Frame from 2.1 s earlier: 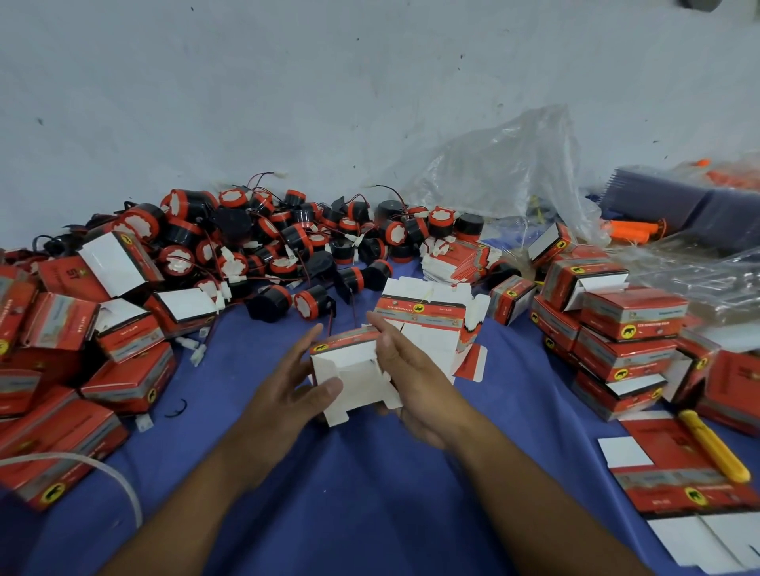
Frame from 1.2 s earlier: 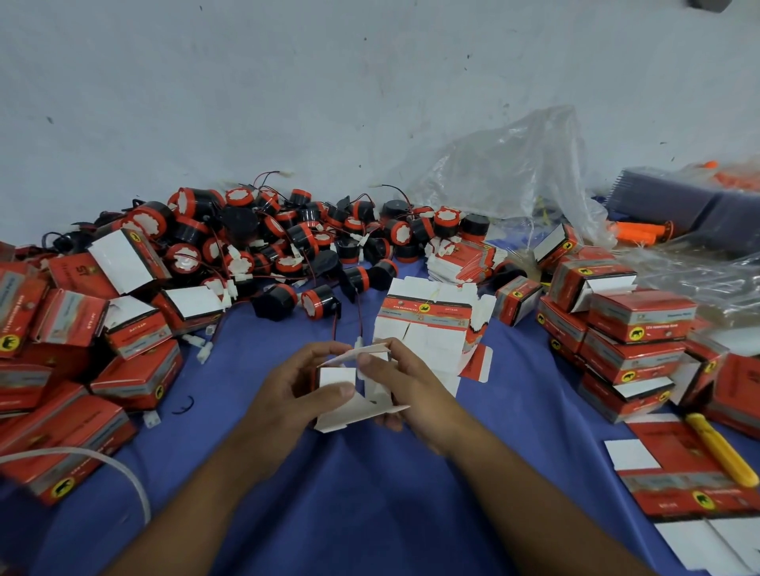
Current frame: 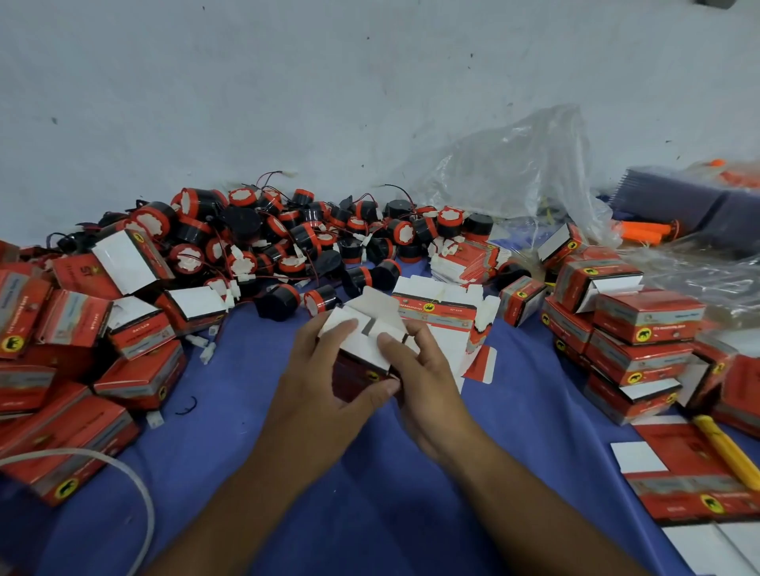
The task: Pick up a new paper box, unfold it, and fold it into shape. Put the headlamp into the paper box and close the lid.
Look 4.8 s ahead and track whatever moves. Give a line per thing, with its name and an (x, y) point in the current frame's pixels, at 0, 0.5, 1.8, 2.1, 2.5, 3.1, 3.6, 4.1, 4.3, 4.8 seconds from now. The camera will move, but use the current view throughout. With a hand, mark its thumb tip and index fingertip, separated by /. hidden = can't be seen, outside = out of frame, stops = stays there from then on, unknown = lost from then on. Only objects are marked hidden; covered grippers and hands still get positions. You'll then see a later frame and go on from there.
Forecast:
red paper box: (363, 344) (361, 371) (337, 383) (342, 372) (334, 396) (319, 384) (320, 386) (320, 386) (329, 399) (339, 402)
red and black headlamp: (321, 299) (321, 299) (321, 299) (321, 299) (321, 299) (321, 299) (318, 304) (394, 211) (343, 329) (354, 384)
left hand: (400, 380)/(360, 320) (372, 406)/(355, 339) (169, 387)/(169, 371) (310, 360)/(310, 318) (342, 429)/(345, 373) (314, 404)/(312, 395) (320, 423)/(303, 372) (322, 419)/(303, 367) (329, 425)/(316, 369) (310, 379)/(321, 393)
right hand: (376, 336)/(375, 322) (353, 361)/(353, 327) (339, 380)/(337, 331) (330, 381)/(347, 324) (331, 426)/(325, 343) (324, 407)/(347, 378) (312, 294)/(297, 264) (377, 205)/(386, 181) (322, 346)/(338, 299) (332, 399)/(352, 367)

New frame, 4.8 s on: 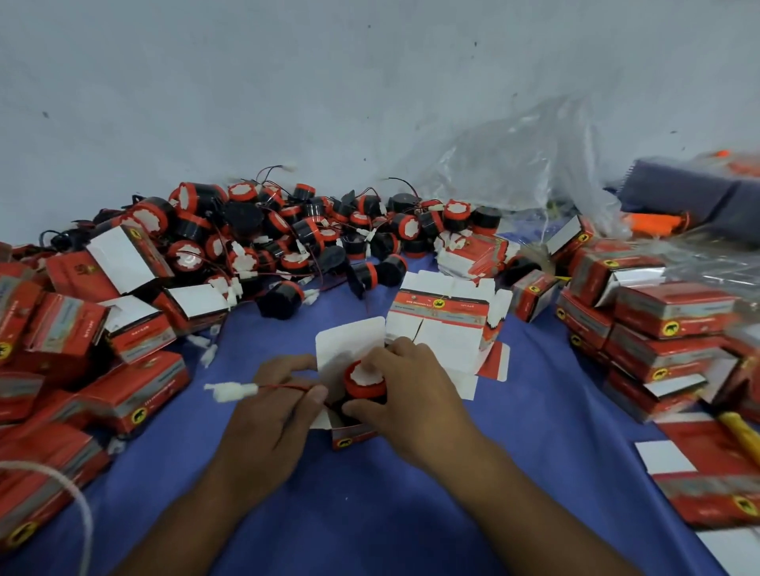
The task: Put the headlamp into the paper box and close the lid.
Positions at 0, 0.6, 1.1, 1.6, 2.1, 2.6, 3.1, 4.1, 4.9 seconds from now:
red paper box: (350, 404) (341, 401) (337, 375) (343, 382) (347, 385) (346, 384) (347, 380) (352, 390) (351, 392)
left hand: (320, 380)/(330, 395) (329, 399)/(353, 406) (327, 377)/(323, 371) (338, 364)/(342, 377) (333, 396)/(342, 380) (333, 365)/(323, 352) (353, 372)/(349, 383) (353, 391)/(347, 365) (347, 410)/(344, 362)
right hand: (342, 401)/(362, 366) (337, 364)/(331, 334) (308, 399)/(310, 364) (337, 361)/(346, 370) (355, 356)/(351, 362) (338, 369)/(329, 360) (358, 387)/(354, 405) (359, 390)/(347, 361) (359, 402)/(343, 360)

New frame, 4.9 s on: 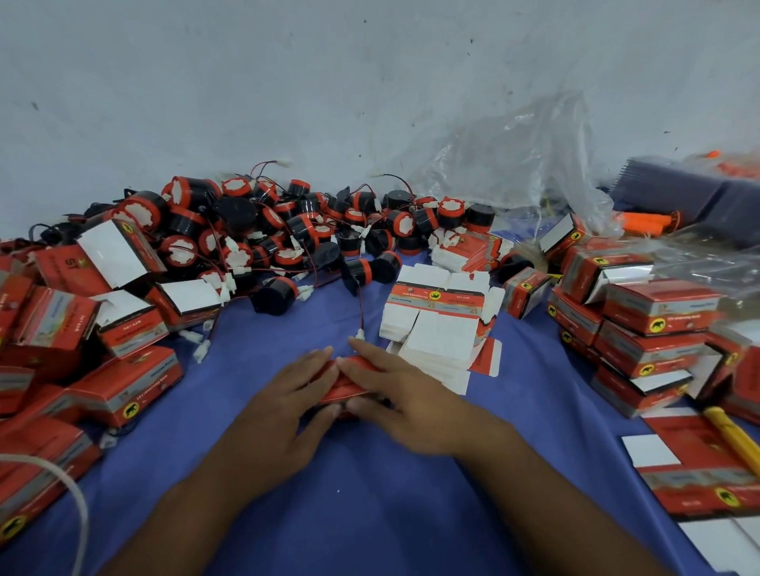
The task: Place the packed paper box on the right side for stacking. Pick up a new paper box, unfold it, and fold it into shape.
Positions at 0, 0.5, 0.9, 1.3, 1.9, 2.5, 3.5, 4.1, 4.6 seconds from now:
red paper box: (343, 386) (504, 229) (550, 247) stops
red paper box: hidden hidden hidden hidden hidden hidden hidden (368, 314) (344, 369)
stack of flat paper boxes: (441, 323) (441, 323) (441, 323) (442, 322) (436, 312) (434, 328) (457, 329) (460, 336) (460, 336)
left hand: (339, 404)/(337, 357) (306, 379)/(315, 365) (310, 385)/(320, 389) (308, 384)/(318, 390) (310, 384)/(320, 389) (392, 315)/(386, 315) (366, 301)/(373, 311) (389, 343)/(358, 263) (311, 379)/(366, 351)
right hand: (351, 396)/(335, 355) (485, 236)/(504, 221) (446, 285)/(471, 257) (439, 297)/(483, 269) (485, 243)/(470, 225) (440, 286)/(464, 271) (498, 311)/(519, 297) (346, 389)/(350, 337) (315, 418)/(343, 311)

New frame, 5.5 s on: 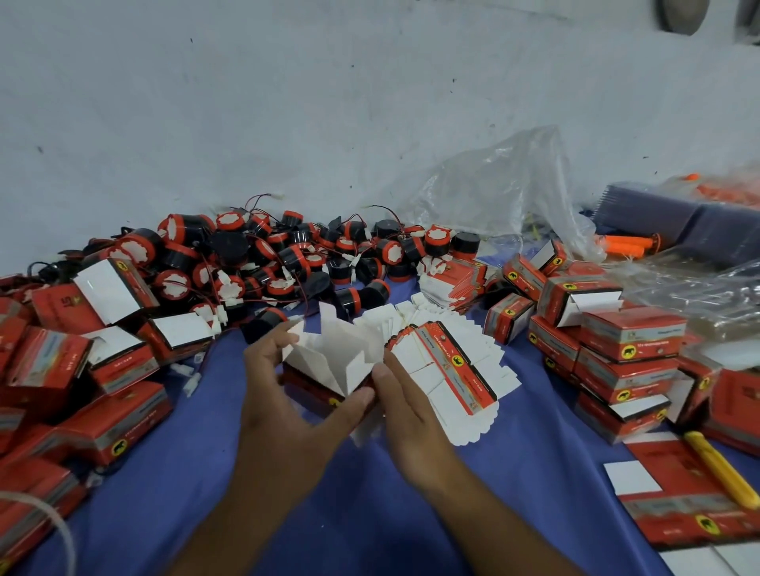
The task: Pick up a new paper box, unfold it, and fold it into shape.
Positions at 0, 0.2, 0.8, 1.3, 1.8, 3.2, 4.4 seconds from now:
red paper box: (334, 372) (346, 379) (344, 414) (350, 413) (355, 422) (354, 430) (351, 436)
left hand: (365, 395)/(301, 331) (387, 418)/(327, 344) (331, 416)/(330, 367) (357, 412)/(338, 379) (369, 428)/(358, 398) (392, 470)/(355, 360) (380, 457)/(356, 378)
right hand: (372, 359)/(354, 336) (358, 369)/(345, 362) (350, 395)/(347, 381) (377, 354)/(348, 369) (369, 368)/(345, 372) (341, 423)/(330, 395) unknown

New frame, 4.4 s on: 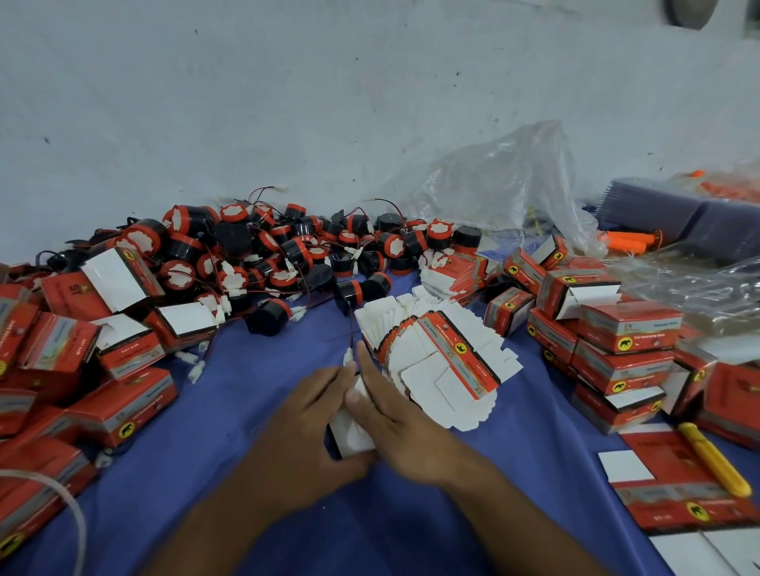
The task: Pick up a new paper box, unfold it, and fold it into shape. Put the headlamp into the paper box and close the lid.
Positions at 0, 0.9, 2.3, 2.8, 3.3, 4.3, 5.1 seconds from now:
red paper box: (351, 422) (329, 398) (308, 413) (314, 417) (313, 422) (327, 399) (322, 411)
red and black headlamp: (268, 316) (268, 316) (264, 309) (339, 387) (325, 409) hidden (322, 408)
left hand: (380, 442)/(357, 366) (329, 427)/(304, 388) (277, 333)/(244, 276) (305, 460)/(256, 376) (255, 402)/(207, 354) (318, 414)/(343, 409) (307, 400)/(295, 378)

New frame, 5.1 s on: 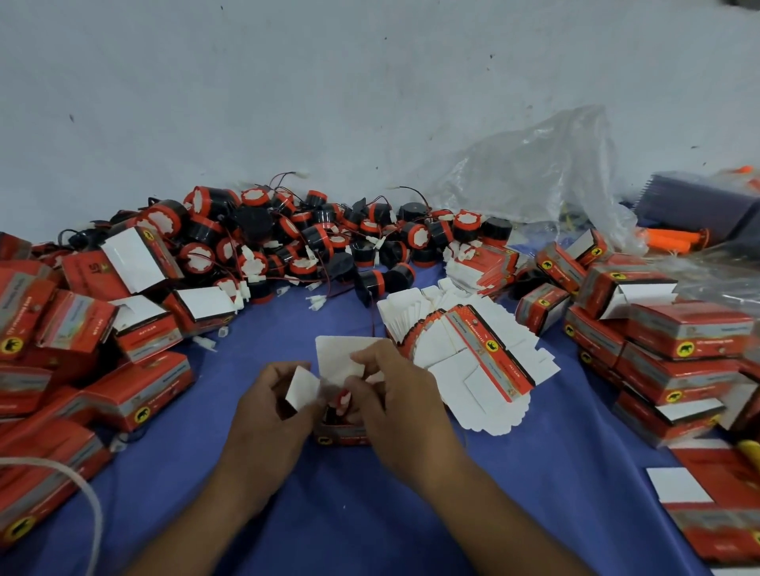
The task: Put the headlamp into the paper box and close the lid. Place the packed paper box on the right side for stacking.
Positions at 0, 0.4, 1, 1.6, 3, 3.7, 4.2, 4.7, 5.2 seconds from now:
red paper box: (343, 406) (349, 400) (373, 418) (366, 424) (363, 415) (432, 309) (592, 346) (592, 346) hidden
red and black headlamp: (343, 404) (359, 405) (384, 407) hidden hidden hidden hidden hidden hidden
flat red and white paper box: hidden hidden hidden hidden hidden (494, 353) (473, 361) (434, 345) (532, 281)
left hand: (327, 394)/(315, 370) (337, 413)/(320, 354) (360, 418)/(362, 393) (338, 409)/(328, 359) (352, 449)/(359, 414) (324, 419)/(315, 365) (322, 421)/(331, 413) (344, 428)/(340, 378) (362, 438)/(359, 377)
right hand: (353, 374)/(349, 357) (342, 397)/(343, 402) (408, 380)/(388, 379) (372, 406)/(364, 385) (365, 430)/(351, 386) (434, 320)/(430, 302) (481, 370)/(519, 348) (465, 332)/(473, 337) (575, 294)/(585, 295)

